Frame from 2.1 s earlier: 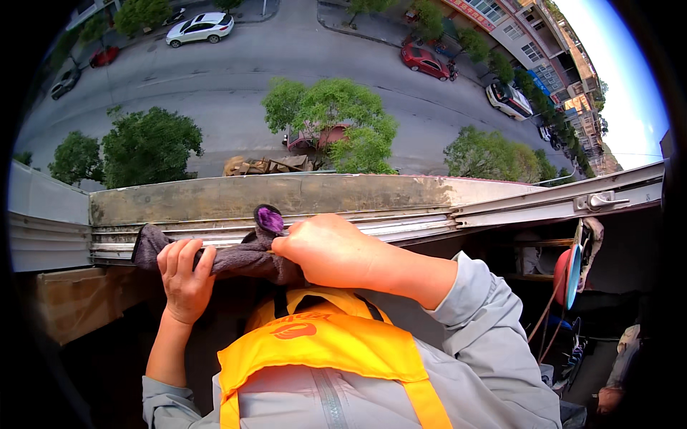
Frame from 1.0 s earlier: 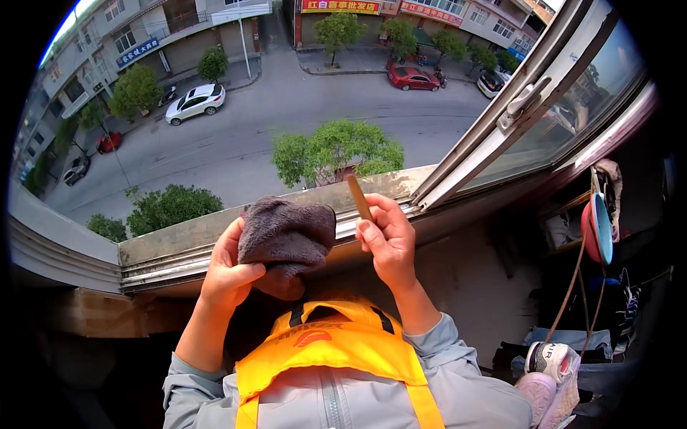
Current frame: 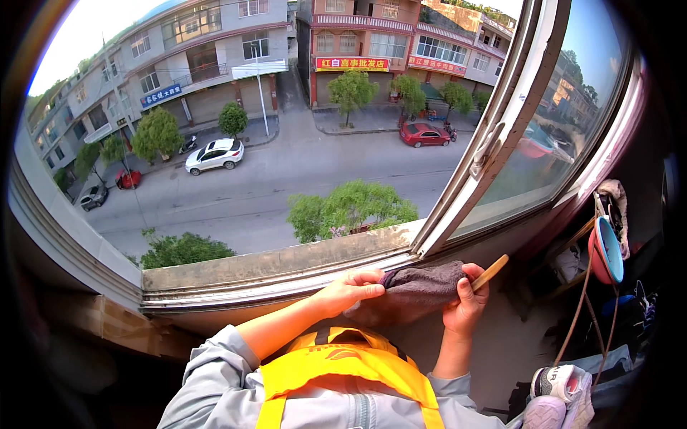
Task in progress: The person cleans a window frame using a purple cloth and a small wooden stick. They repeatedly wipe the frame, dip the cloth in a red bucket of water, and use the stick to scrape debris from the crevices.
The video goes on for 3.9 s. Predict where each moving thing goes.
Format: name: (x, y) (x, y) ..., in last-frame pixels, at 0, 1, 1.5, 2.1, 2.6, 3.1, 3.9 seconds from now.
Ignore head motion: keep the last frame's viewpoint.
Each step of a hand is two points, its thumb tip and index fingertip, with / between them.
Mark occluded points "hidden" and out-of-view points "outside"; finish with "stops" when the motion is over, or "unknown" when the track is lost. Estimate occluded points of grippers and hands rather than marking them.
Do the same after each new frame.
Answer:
purple and grey cloth: (421, 289) (436, 315) (444, 280) (280, 310) (210, 315) (181, 316) (153, 257)
small wooden stick: (487, 275) hidden hidden hidden hidden hidden (150, 215)
left hand: (382, 292)/(388, 286) (400, 328)/(413, 304) (408, 315)/(405, 311) (266, 343)/(268, 337) (219, 335)/(215, 327) (194, 327)/(186, 318) (184, 298)/(180, 289)
right hand: (462, 281)/(470, 268) (427, 321)/(434, 307) (442, 279)/(440, 268) (315, 303)/(310, 299) (239, 308)/(230, 303) (201, 316)/(193, 310) (172, 247)/(167, 235)

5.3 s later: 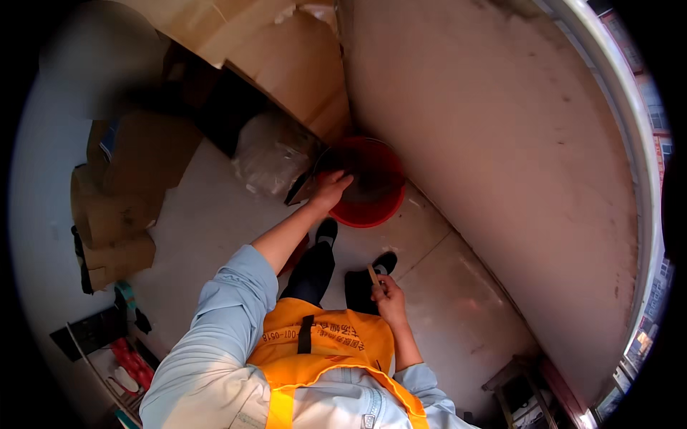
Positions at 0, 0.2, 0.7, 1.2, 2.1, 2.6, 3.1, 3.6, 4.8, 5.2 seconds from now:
purple and grey cloth: (363, 184) (370, 185) (371, 185) (372, 196) (364, 197) (367, 188) (373, 201) (385, 185) (383, 190) (389, 184)
small wooden stick: (375, 279) (347, 279) (349, 300) (345, 299) (375, 278) (383, 242) (390, 203) (410, 181) (392, 170) (400, 172)
left hand: (354, 181)/(348, 174) (366, 177)/(366, 174) (361, 201)/(366, 187) (365, 201)/(366, 197) (353, 202)/(363, 203) (350, 198)/(363, 194) (363, 179)/(367, 174) (360, 183)/(378, 190) (388, 209)/(390, 202) (390, 205)/(376, 186)
right hand: (375, 290)/(376, 281) (352, 290)/(350, 281) (350, 307)/(348, 305) (345, 306)/(343, 303) (360, 277)/(369, 266) (359, 187)/(366, 172) (381, 211)/(378, 202) (392, 190)/(393, 183) (378, 182)/(380, 175) (385, 180)/(393, 173)

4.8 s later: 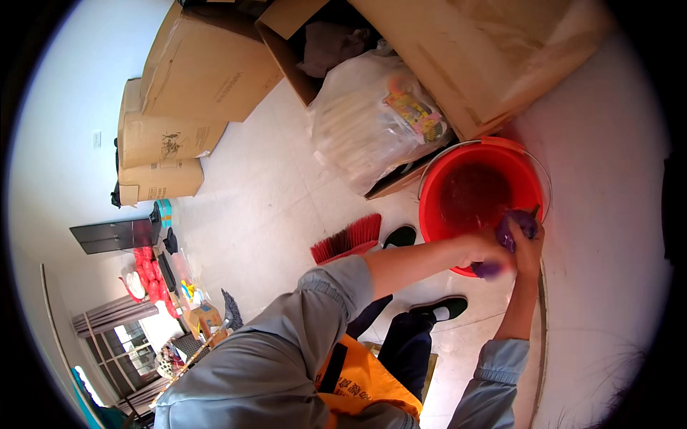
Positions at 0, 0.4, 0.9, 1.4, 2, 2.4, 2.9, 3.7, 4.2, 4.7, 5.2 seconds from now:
purple and grey cloth: (511, 234) (520, 227) (541, 281) (552, 277) (543, 268) (464, 420) hidden hidden hidden hidden hidden
small wooden stick: (535, 212) (537, 216) (588, 265) (600, 215) (602, 243) hidden hidden hidden hidden hidden hidden
left hand: (507, 266)/(511, 253) (509, 259)/(502, 223) (536, 296)/(545, 303) (552, 336)/(554, 300) (533, 309)/(522, 245) (320, 341)/(465, 244) unknown
right hand: (510, 221)/(515, 210) (516, 218)/(527, 212) (579, 302)/(569, 242) (548, 254)/(559, 215) (566, 255)/(573, 217) unknown

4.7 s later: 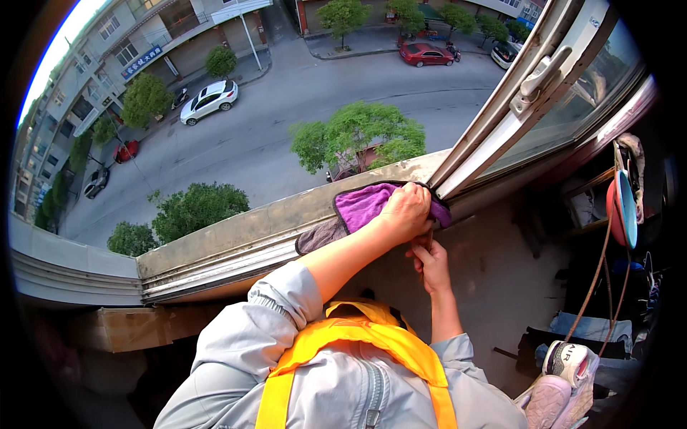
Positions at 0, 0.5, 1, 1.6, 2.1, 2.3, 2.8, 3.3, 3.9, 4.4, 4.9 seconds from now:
purple and grey cloth: (365, 209) (277, 246) (164, 257) (376, 209) (325, 223) (236, 258) (159, 274) (323, 221) (386, 217) (379, 222) (257, 276)
small wooden stick: (428, 245) (415, 254) (416, 280) (456, 296) (430, 274) (407, 270) (393, 272) (418, 272) (438, 229) hidden hidden
left hand: (428, 222)/(418, 198) (290, 248)/(280, 235) (135, 243)/(146, 231) (428, 224)/(426, 203) (359, 235)/(352, 218) (247, 261)/(242, 253) (134, 262)/(143, 263) (357, 231)/(352, 215) (374, 239)/(374, 205) (365, 244)/(368, 230) (254, 307)/(247, 296)
right hand: (414, 246)/(413, 242) (404, 249)/(401, 245) (408, 271)/(406, 267) (447, 287)/(445, 283) (422, 265)/(420, 262) (397, 262)/(395, 259) (383, 282)/(381, 273) (416, 281)/(413, 271) (440, 240)/(437, 225) (416, 207)/(419, 206) (279, 259)/(271, 254)

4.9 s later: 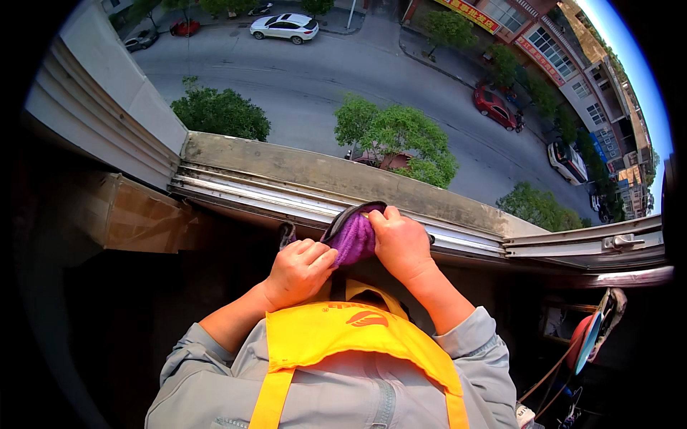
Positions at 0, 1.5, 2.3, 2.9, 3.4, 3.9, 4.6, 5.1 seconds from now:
purple and grey cloth: (352, 236) (190, 252) (219, 301) (235, 300) (230, 296) (232, 294) (239, 299) (243, 295)
small wooden stick: hidden (274, 163) (198, 168) (227, 142) (203, 173) (235, 125) (213, 139) (199, 164)
left hand: (330, 266)/(335, 253) (183, 284)/(172, 262) (213, 310)/(206, 295) (225, 303)/(217, 288) (223, 301)/(218, 287) (225, 297)/(219, 284) (231, 300)/(226, 291) (235, 298)/(231, 286)
right hand: (381, 232)/(377, 223) (286, 172)/(278, 160) (211, 167)/(208, 166) (239, 149)/(235, 142) (215, 170)/(207, 170) (235, 132)/(232, 127) (223, 145)/(217, 141) (207, 161)/(202, 164)

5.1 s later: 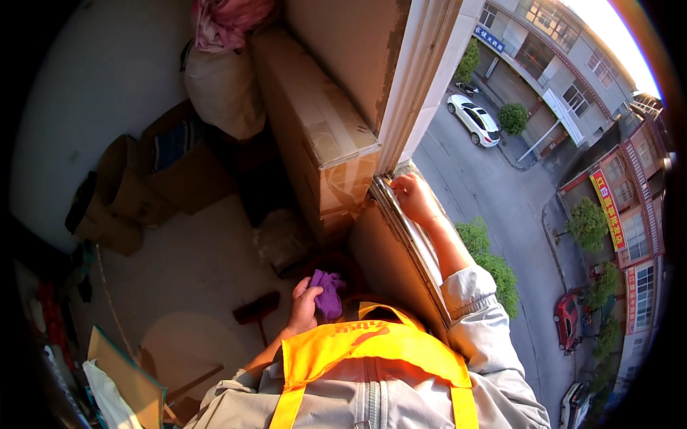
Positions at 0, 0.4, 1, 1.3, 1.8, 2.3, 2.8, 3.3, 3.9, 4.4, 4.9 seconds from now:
small wooden stick: (391, 183) (420, 188) (430, 239) (430, 240) (399, 192) (390, 180) (407, 199) (393, 180) (405, 201) (423, 172) (400, 197)
right hand: (397, 188)/(392, 186) (424, 199)/(421, 195) (443, 249)/(438, 245) (440, 253)/(434, 246) (410, 201)/(406, 198) (401, 187)/(397, 182) (417, 208)/(415, 200) (401, 191)/(398, 185) (416, 208)/(414, 203) (419, 188)/(418, 181) (416, 206)/(411, 199)

